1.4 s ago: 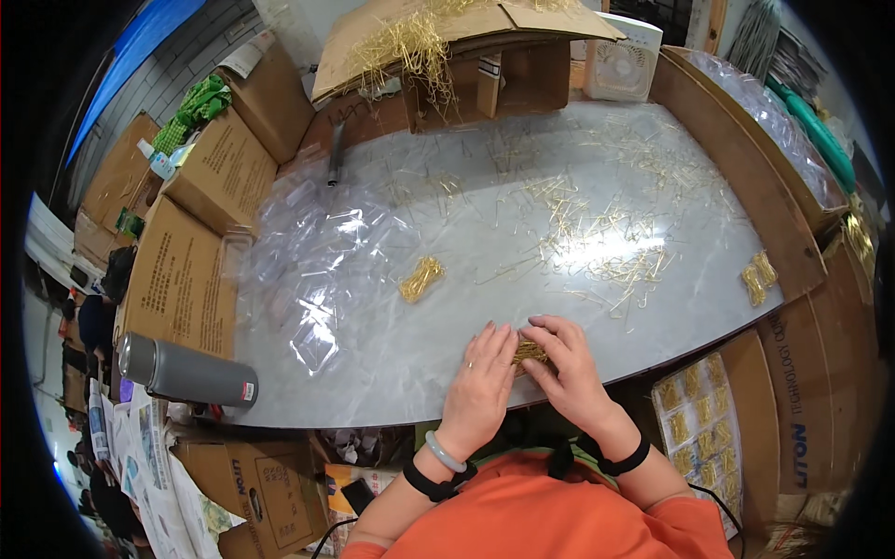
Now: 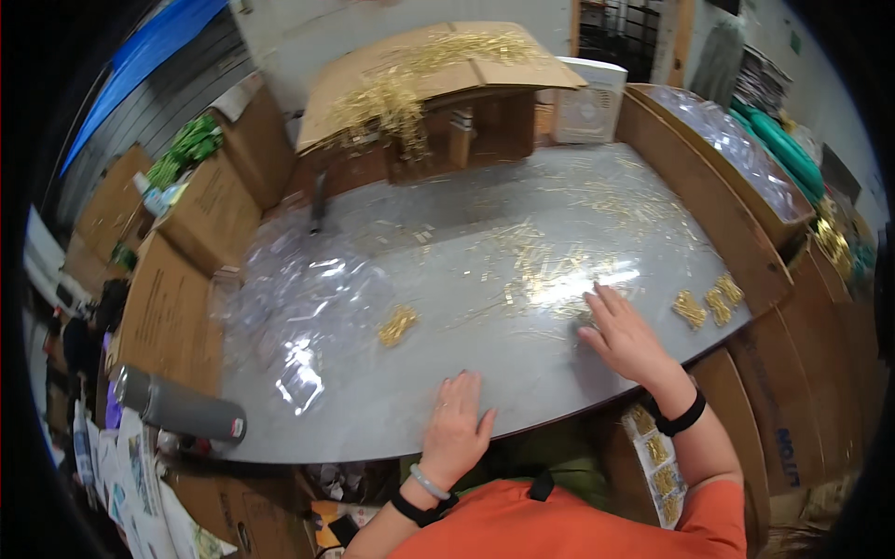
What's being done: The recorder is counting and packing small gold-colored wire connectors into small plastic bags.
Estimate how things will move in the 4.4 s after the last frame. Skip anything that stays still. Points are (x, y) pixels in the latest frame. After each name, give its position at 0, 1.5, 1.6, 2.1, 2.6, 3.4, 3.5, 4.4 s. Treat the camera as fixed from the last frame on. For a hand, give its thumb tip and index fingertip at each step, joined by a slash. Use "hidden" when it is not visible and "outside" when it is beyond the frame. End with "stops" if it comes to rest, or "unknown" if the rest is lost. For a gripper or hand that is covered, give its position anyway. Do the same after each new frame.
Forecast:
bunch of gold wire connectors: hidden (489, 341) (486, 348) (475, 381) (472, 399) (487, 403) (477, 406) (477, 400)
left hand: (491, 412)/(474, 374) (450, 419)/(437, 374) (450, 418)/(437, 374) (466, 416)/(433, 363) (487, 420)/(456, 360) (493, 420)/(471, 367) (491, 420)/(471, 368) (488, 415)/(444, 357)
right hand: (582, 330)/(591, 291) (488, 397)/(481, 366) (500, 383)/(494, 353) (489, 403)/(476, 375) (488, 410)/(479, 385) (512, 409)/(503, 380) (497, 410)/(486, 389) (517, 396)/(510, 376)

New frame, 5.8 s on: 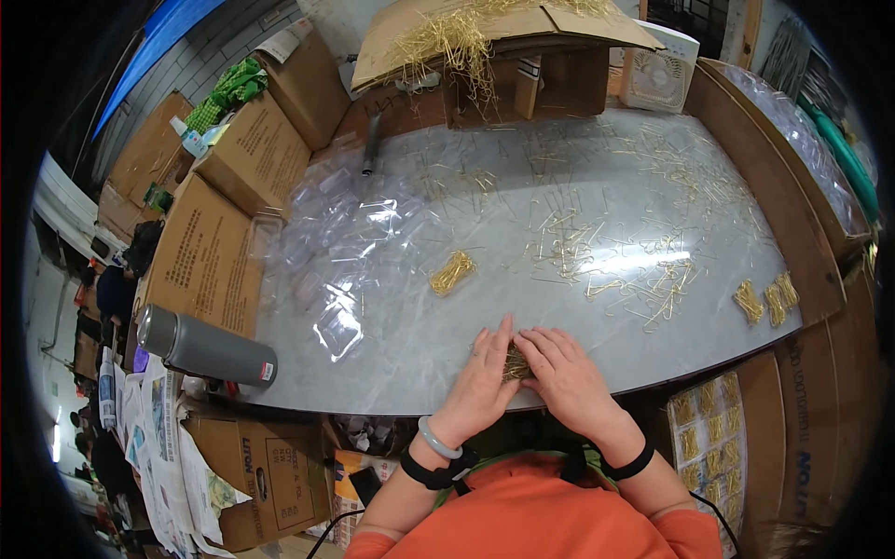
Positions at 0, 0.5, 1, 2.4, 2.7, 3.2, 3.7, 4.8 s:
bunch of gold wire connectors: (516, 365) (499, 372) (498, 359) (516, 363) (528, 365) stops
left hand: (522, 384)/(507, 316) (495, 397)/(476, 346) (491, 379)/(472, 345) (505, 383)/(499, 335) (526, 381)/(528, 332) (526, 382)/(523, 344) stops
right hand: (528, 376)/(521, 343) (521, 378)/(517, 346) (517, 376)/(511, 335) (527, 382)/(517, 334) (545, 376)/(531, 337) (554, 385)/(554, 337) (565, 366)/(565, 309) (568, 373)/(566, 366)

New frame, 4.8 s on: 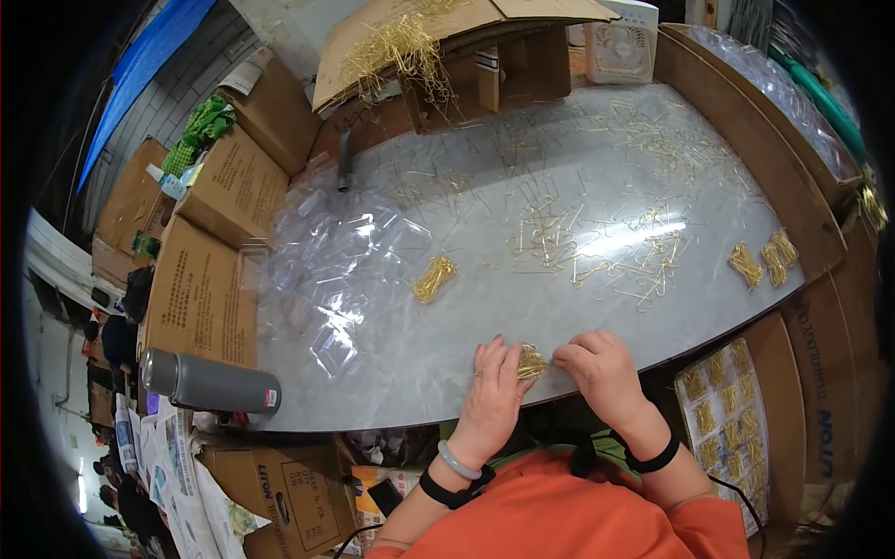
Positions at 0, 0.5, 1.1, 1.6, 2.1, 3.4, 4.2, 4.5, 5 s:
clear plastic pack of gold wires: (434, 278) (434, 278) (434, 278) (434, 278) (434, 277) (527, 437) (516, 367) (521, 363) (534, 357)
bunch of gold wire connectors: (529, 362) (522, 368) (506, 378) (510, 372) (542, 348) hidden hidden hidden hidden
left hand: (525, 381)/(517, 344) (519, 382)/(510, 339) (507, 401)/(492, 353) (503, 396)/(497, 391) (419, 296)/(426, 307) (514, 450)/(513, 451) (499, 378)/(492, 351) (523, 377)/(501, 336) (534, 375)/(517, 338)
right hand: (564, 364)/(561, 357) (526, 385)/(517, 344) (534, 386)/(519, 359) (543, 380)/(526, 355) (570, 351)/(559, 331) (556, 437)/(536, 417) (542, 367)/(526, 346) (546, 363)/(530, 341) (564, 371)/(554, 340)

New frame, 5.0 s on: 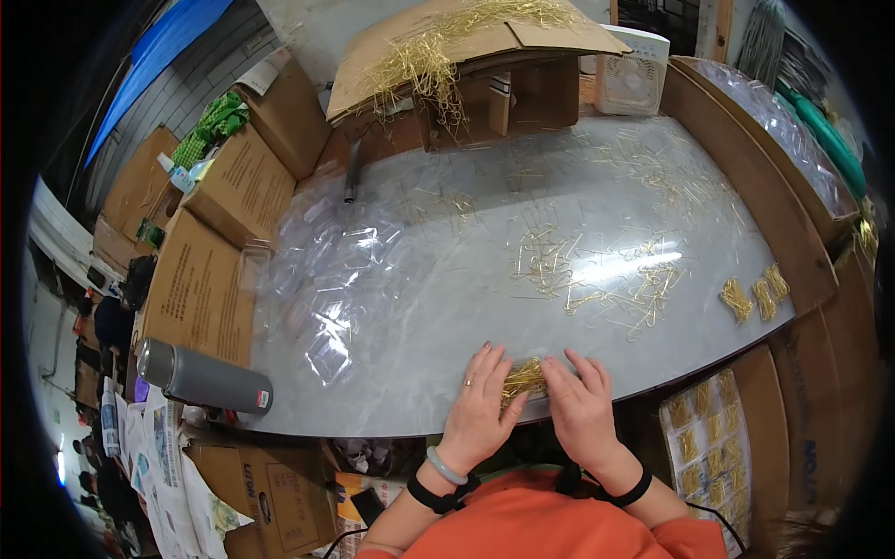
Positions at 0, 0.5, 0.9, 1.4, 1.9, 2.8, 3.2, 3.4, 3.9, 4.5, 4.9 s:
clear plastic pack of gold wires: (524, 379) (524, 380) (517, 379) (518, 377) (517, 382) (516, 382) (516, 381) (519, 378) (504, 389) (526, 387) (641, 356)
left hand: (523, 396)/(509, 359) (521, 397)/(513, 365) (522, 399)/(513, 363) (522, 400)/(513, 365) (518, 399)/(510, 369) (519, 399)/(508, 360) (518, 398)/(512, 364) (521, 399)/(515, 366) (513, 417)/(483, 346) (521, 413)/(504, 352) (524, 428)/(495, 354)
right hand: (553, 394)/(545, 364) (551, 375)/(555, 346) (546, 378)/(538, 363) (544, 385)/(547, 368) (529, 395)/(526, 362) (531, 365)/(528, 358) (539, 383)/(529, 363) (535, 388)/(531, 359) (522, 395)/(519, 357) (546, 365)/(548, 340) (662, 351)/(667, 328)

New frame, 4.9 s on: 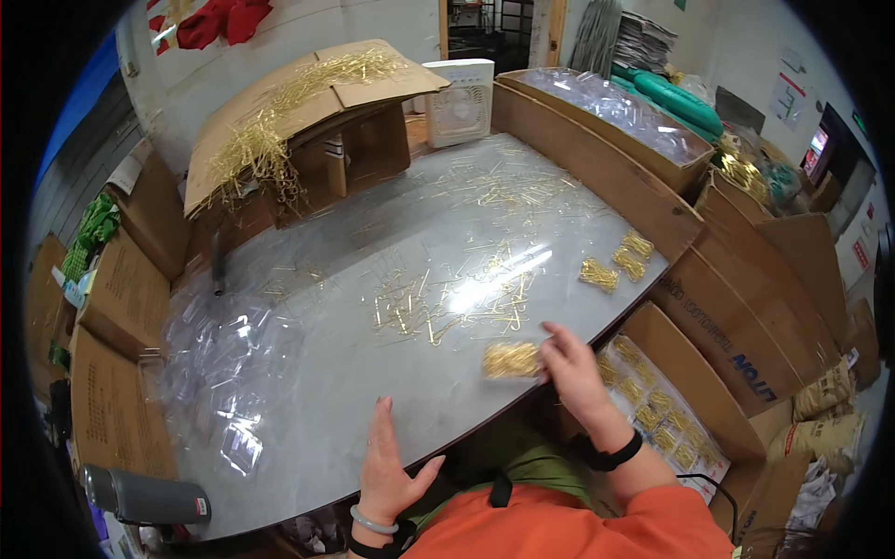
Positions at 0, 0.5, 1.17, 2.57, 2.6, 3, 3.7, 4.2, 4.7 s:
clear plastic pack of gold wires: (598, 274) (598, 274) (600, 275) (695, 488) (695, 489) (689, 484) hidden hidden hidden
clear plastic pack of gold wires: (512, 359) (583, 304) (585, 300) (681, 507) (681, 508) (677, 502) (687, 492) stops
clear plastic pack of gold wires: (629, 263) (629, 263) (629, 263) (629, 263) (629, 263) (629, 263) (629, 263) (624, 265) (661, 331)
left hand: (437, 459)/(381, 402) (432, 457)/(384, 403) (427, 455)/(386, 405) (365, 441)/(338, 405) (366, 441)/(338, 405) (368, 447)/(331, 409) (390, 450)/(362, 412) (397, 450)/(377, 411) (384, 447)/(362, 409)
right hand: (540, 347)/(539, 325) (607, 304)/(612, 297) (610, 292)/(608, 300) (696, 507)/(694, 511) (695, 507)/(693, 511) (689, 501)/(686, 506) (671, 304)/(662, 308) (637, 269)/(636, 276) (675, 338)/(670, 341)

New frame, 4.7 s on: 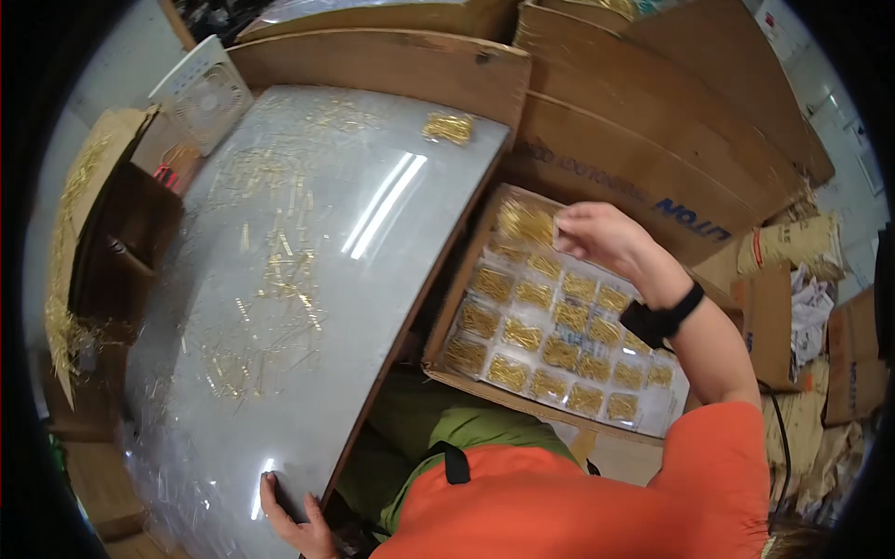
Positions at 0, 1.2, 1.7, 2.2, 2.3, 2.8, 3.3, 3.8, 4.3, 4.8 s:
clear plastic pack of gold wires: (527, 222) (645, 416) (644, 418) hidden hidden hidden hidden hidden hidden hidden
bunch of gold wire connectors: hidden hidden hidden hidden hidden (312, 314) (292, 424) (289, 450) (299, 444) (298, 451)
right hand: (557, 219)/(552, 224) (669, 407)/(667, 411) (672, 366)/(673, 359) (625, 291)/(624, 278) (548, 271)/(542, 255) (331, 345)/(304, 300) (295, 414)/(273, 373) (305, 447)/(281, 430) (299, 382)/(284, 381) (295, 443)/(269, 428)

